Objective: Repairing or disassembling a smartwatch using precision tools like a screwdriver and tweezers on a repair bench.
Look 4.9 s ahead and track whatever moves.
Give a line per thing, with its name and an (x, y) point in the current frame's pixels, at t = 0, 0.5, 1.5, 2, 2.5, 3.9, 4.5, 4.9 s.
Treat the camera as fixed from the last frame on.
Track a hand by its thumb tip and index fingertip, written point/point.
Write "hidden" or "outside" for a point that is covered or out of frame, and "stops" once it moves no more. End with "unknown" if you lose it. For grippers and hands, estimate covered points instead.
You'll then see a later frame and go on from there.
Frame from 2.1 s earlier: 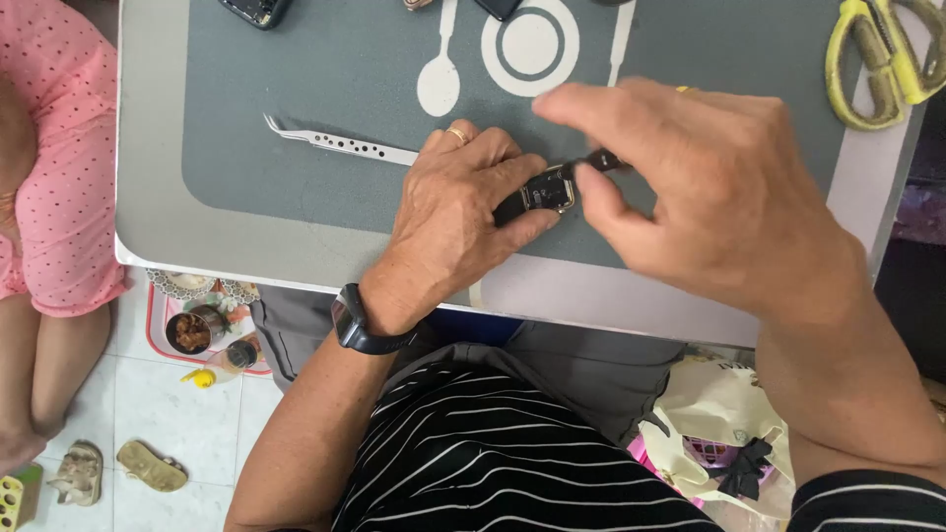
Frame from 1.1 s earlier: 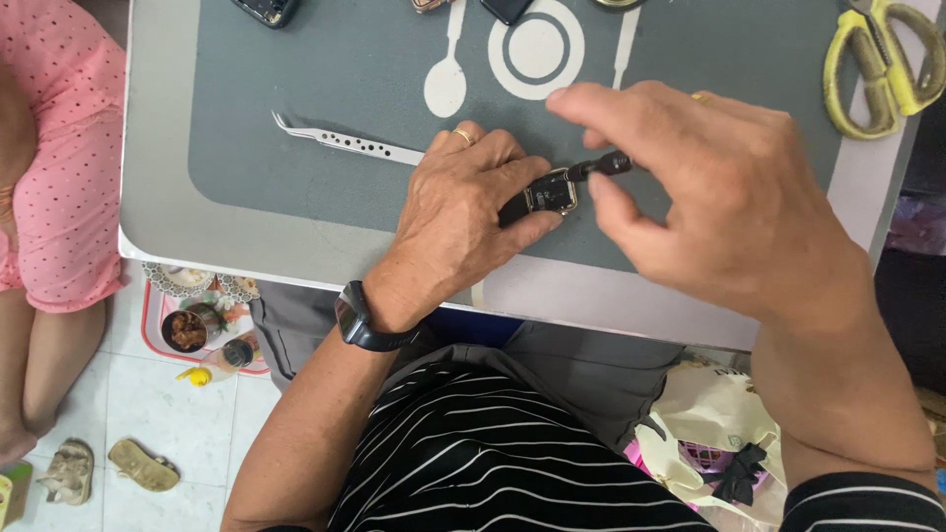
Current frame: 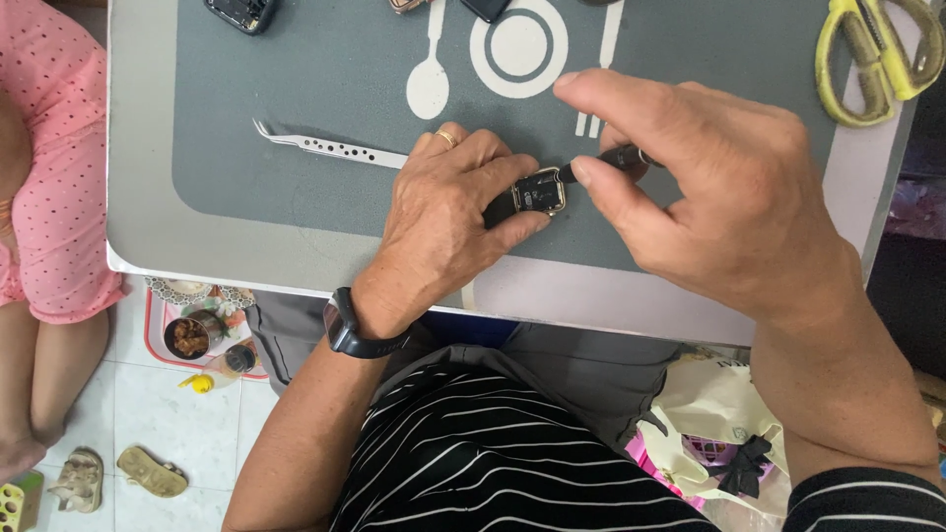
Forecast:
black precision screwdriver: (615, 158) (606, 160) (598, 166) (574, 169) (569, 165) (574, 150) (575, 145) (567, 149)
left hand: (548, 216)/(537, 167) (549, 216)/(535, 167) (548, 217)/(538, 169) (548, 213)/(533, 171) (550, 214)/(534, 175) (548, 214)/(529, 185) stops
right hand: (594, 144)/(575, 93) (587, 139)/(563, 106) (579, 142)/(551, 116) (524, 162)/(541, 132) (577, 155)/(522, 124) (526, 152)/(561, 120) (534, 142)/(555, 117) (541, 157)/(521, 93)

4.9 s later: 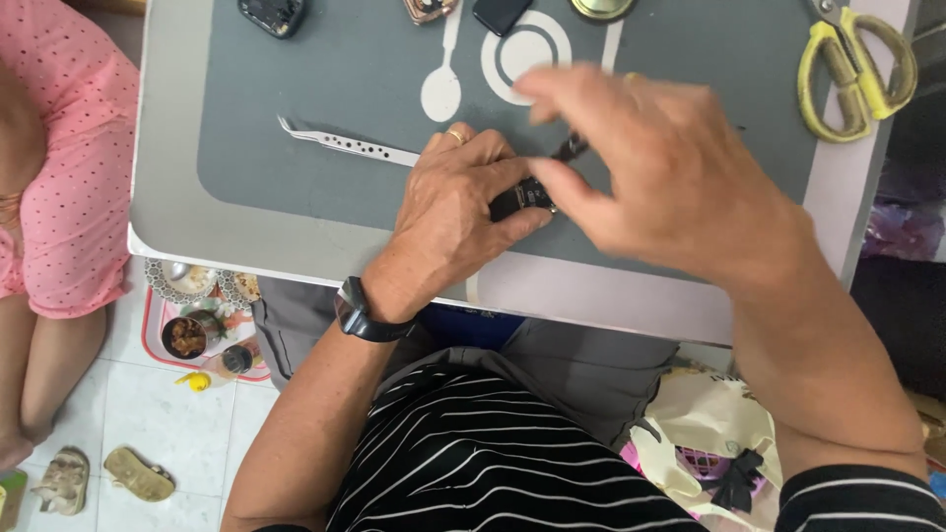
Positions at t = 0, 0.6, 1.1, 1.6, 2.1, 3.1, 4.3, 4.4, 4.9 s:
right hand: (546, 157)/(530, 94) (526, 139)/(567, 123) (587, 146)/(539, 110) (562, 133)/(509, 128) (555, 132)/(530, 115) (553, 147)/(538, 86) (587, 141)/(542, 82) (585, 143)/(540, 86) (550, 141)/(548, 136)

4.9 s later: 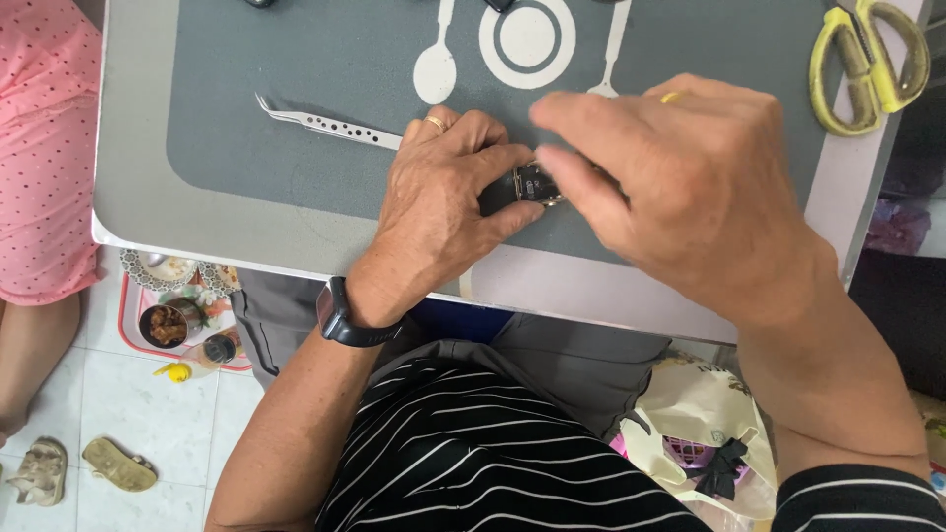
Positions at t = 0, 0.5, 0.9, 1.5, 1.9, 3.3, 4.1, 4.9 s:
right hand: (554, 129)/(554, 124) (559, 136)/(553, 100) (604, 137)/(545, 88) (599, 141)/(541, 88) (597, 140)/(538, 89) (579, 134)/(537, 97) (590, 136)/(547, 96) (591, 133)/(550, 96)

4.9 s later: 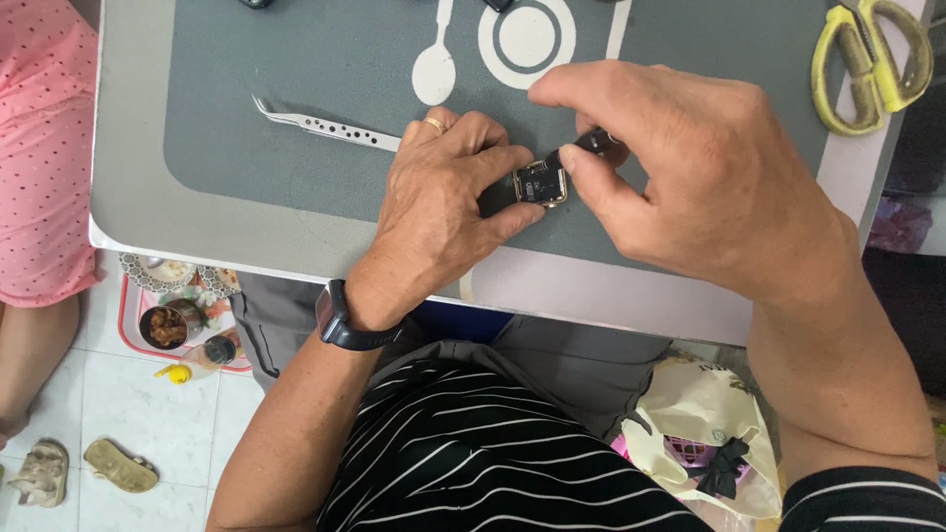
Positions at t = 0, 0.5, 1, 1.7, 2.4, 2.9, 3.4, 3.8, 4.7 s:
black precision screwdriver: (593, 140) (586, 146) (580, 151) (599, 141) (582, 151) (577, 152) (580, 152) (579, 151) (568, 145)
right hand: (592, 135)/(550, 99) (582, 139)/(544, 104) (582, 136)/(536, 109) (591, 140)/(554, 98) (581, 137)/(539, 111) (577, 138)/(535, 112) (577, 138)/(542, 117) (574, 137)/(541, 118) (567, 138)/(527, 110)

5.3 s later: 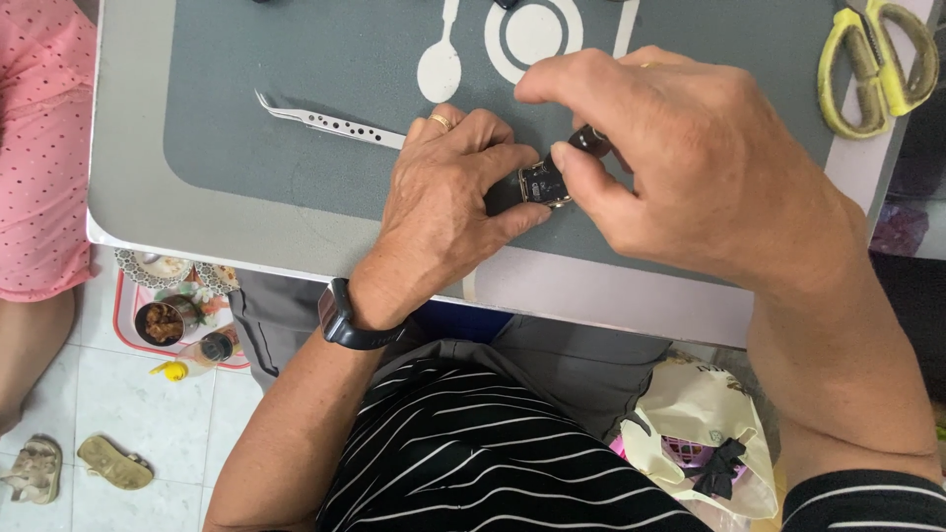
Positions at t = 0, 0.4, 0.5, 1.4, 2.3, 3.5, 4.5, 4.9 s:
black precision screwdriver: (587, 140) (584, 141) (583, 141) (571, 154) (574, 150) (576, 141) (583, 161) (572, 154)
right hand: (581, 139)/(539, 95) (582, 138)/(541, 97) (583, 135)/(540, 99) (558, 132)/(539, 125) (541, 153)/(561, 137) (554, 151)/(546, 107) (550, 126)/(550, 130) (576, 145)/(517, 97)

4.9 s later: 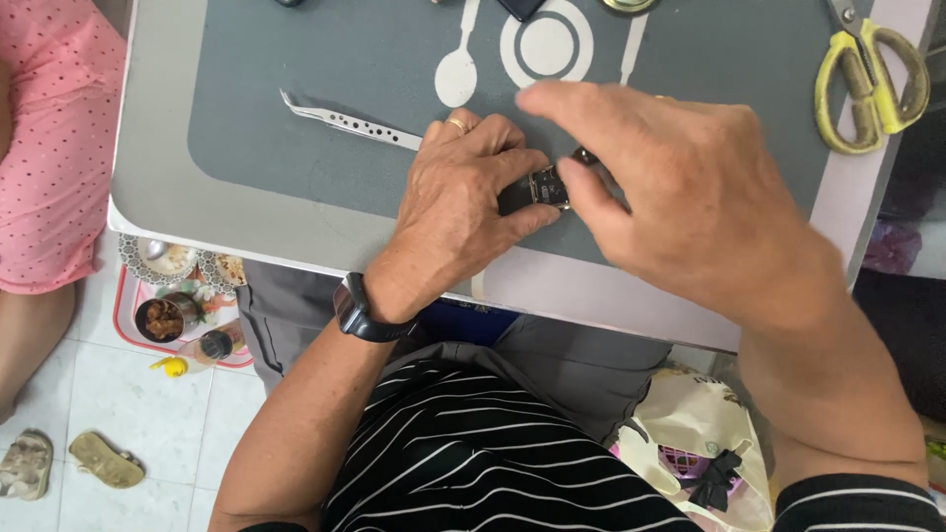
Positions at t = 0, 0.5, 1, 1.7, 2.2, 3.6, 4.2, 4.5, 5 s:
black precision screwdriver: (584, 157) (596, 160) (605, 143) (600, 148) (623, 144) (627, 161) (616, 161) (607, 163) (568, 152)
left hand: (560, 213)/(543, 171) (560, 216)/(544, 174) (559, 214)/(545, 165) (556, 213)/(539, 171) (556, 212)/(545, 164) (551, 211)/(556, 165) (552, 210)/(555, 170) (552, 213)/(553, 167) (552, 213)/(531, 193)
right hand: (587, 149)/(535, 101) (573, 136)/(536, 116) (574, 131)/(558, 103) (551, 164)/(563, 81) (608, 137)/(584, 76) (599, 151)/(595, 105) (593, 150)/(585, 108) (585, 152)/(570, 113) (545, 150)/(556, 131)

